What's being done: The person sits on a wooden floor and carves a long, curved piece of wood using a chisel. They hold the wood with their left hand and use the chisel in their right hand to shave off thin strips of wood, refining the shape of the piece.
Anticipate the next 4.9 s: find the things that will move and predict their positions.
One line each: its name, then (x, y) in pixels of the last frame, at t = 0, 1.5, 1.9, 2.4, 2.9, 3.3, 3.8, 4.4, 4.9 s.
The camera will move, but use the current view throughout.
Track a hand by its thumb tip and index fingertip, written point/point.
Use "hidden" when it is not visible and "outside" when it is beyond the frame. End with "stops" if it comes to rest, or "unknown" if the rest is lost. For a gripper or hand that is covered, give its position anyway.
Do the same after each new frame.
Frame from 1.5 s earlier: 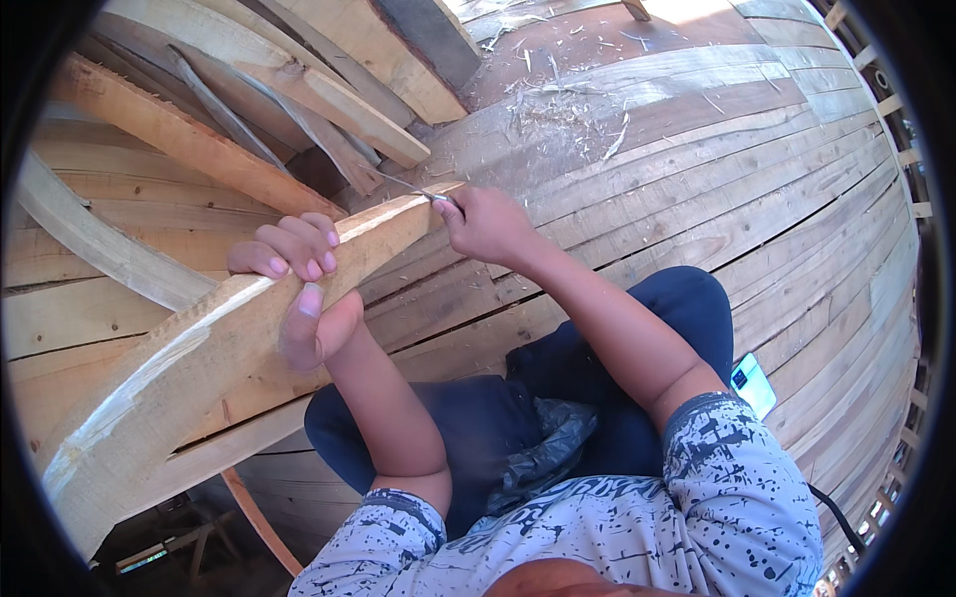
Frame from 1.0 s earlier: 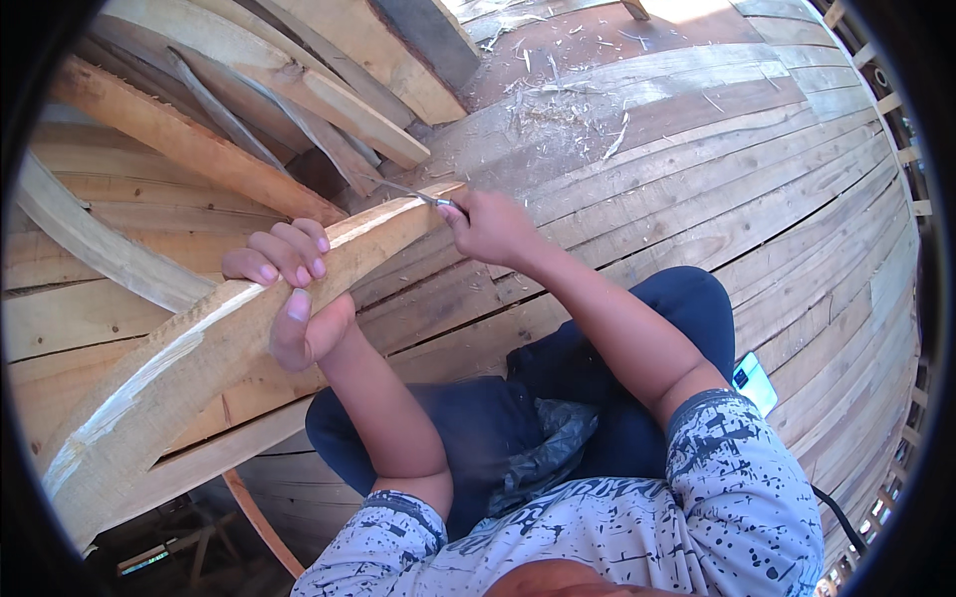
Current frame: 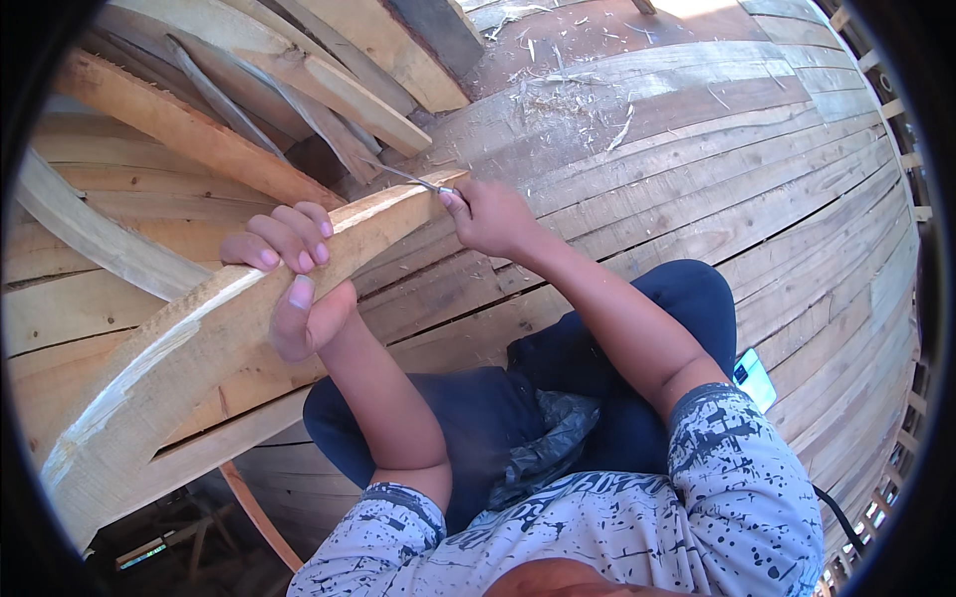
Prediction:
metal carving chisel: (436, 188) (406, 197) (431, 194) (431, 183) (424, 187) (441, 185) (445, 181) (423, 185) (434, 184)

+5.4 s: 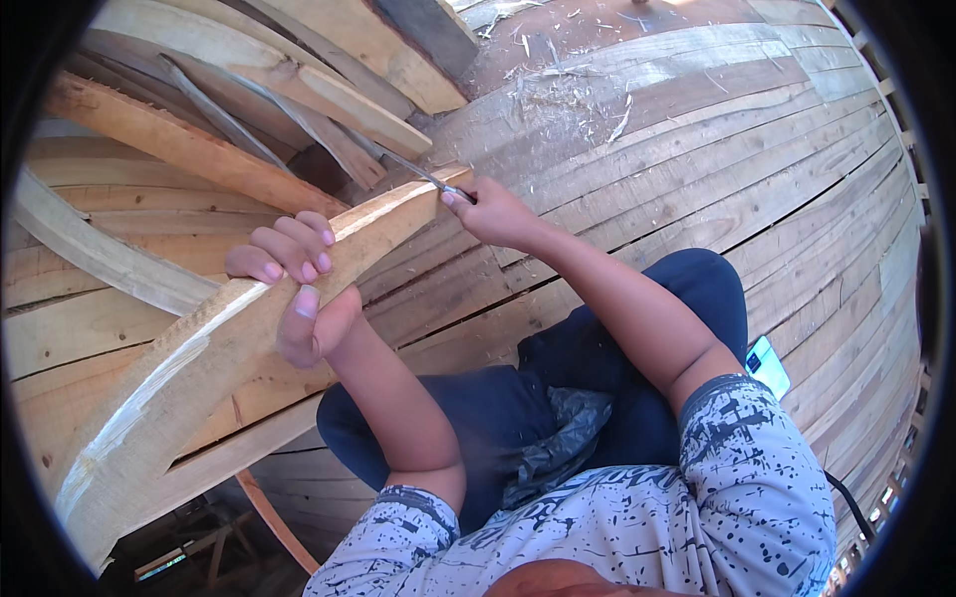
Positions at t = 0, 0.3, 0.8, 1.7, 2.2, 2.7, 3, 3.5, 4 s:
metal carving chisel: (441, 184) (440, 185) (440, 182) (453, 179) (443, 177) (462, 186) (461, 180) (449, 176) (452, 175)
right hand: (445, 195)/(464, 218) (449, 197)/(462, 211) (456, 196)/(466, 196) (444, 187)/(472, 205) (447, 178)/(471, 216) (457, 172)/(482, 205) (443, 186)/(476, 216) (455, 178)/(481, 211) (460, 172)/(486, 207)

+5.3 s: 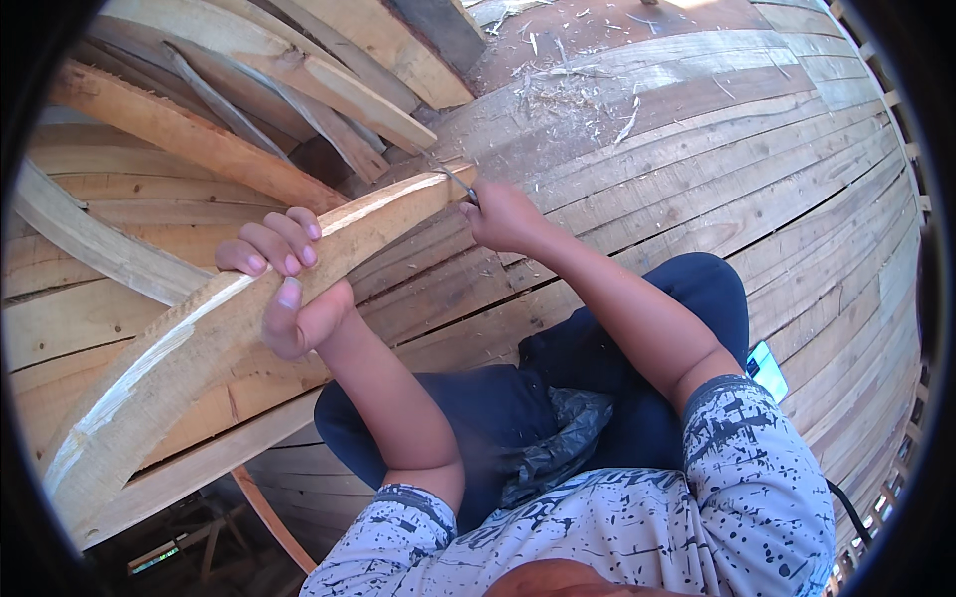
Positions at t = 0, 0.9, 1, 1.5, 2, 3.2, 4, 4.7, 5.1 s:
metal carving chisel: (462, 185) (442, 181) (437, 180) (450, 177) stops
left hand: (293, 290)/(253, 265) (306, 292)/(261, 266) (306, 292)/(261, 266) (315, 291)/(272, 267) (314, 290)/(268, 265) (308, 294)/(267, 269) (311, 296)/(268, 271) (302, 285)/(261, 263) (307, 297)/(265, 274)
right hand: (465, 207)/(473, 204) (442, 191)/(464, 220) (443, 191)/(466, 216) (455, 184)/(476, 210) (453, 184)/(474, 211) (448, 195)/(466, 211) (464, 186)/(475, 193) (452, 180)/(470, 202) (451, 191)/(463, 209)

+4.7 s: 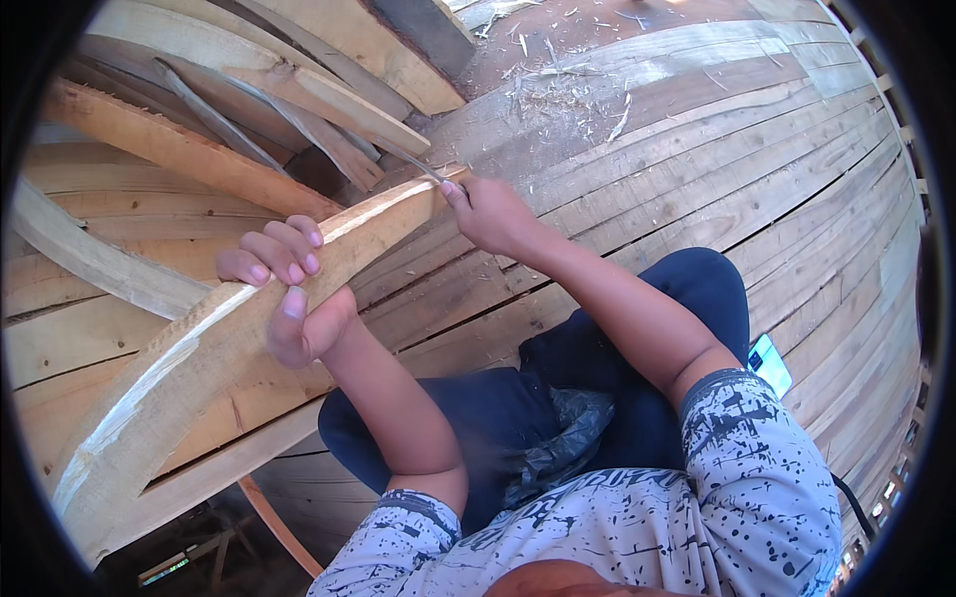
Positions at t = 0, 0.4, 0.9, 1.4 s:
metal carving chisel: (441, 179) (443, 182) (461, 178) (461, 180)

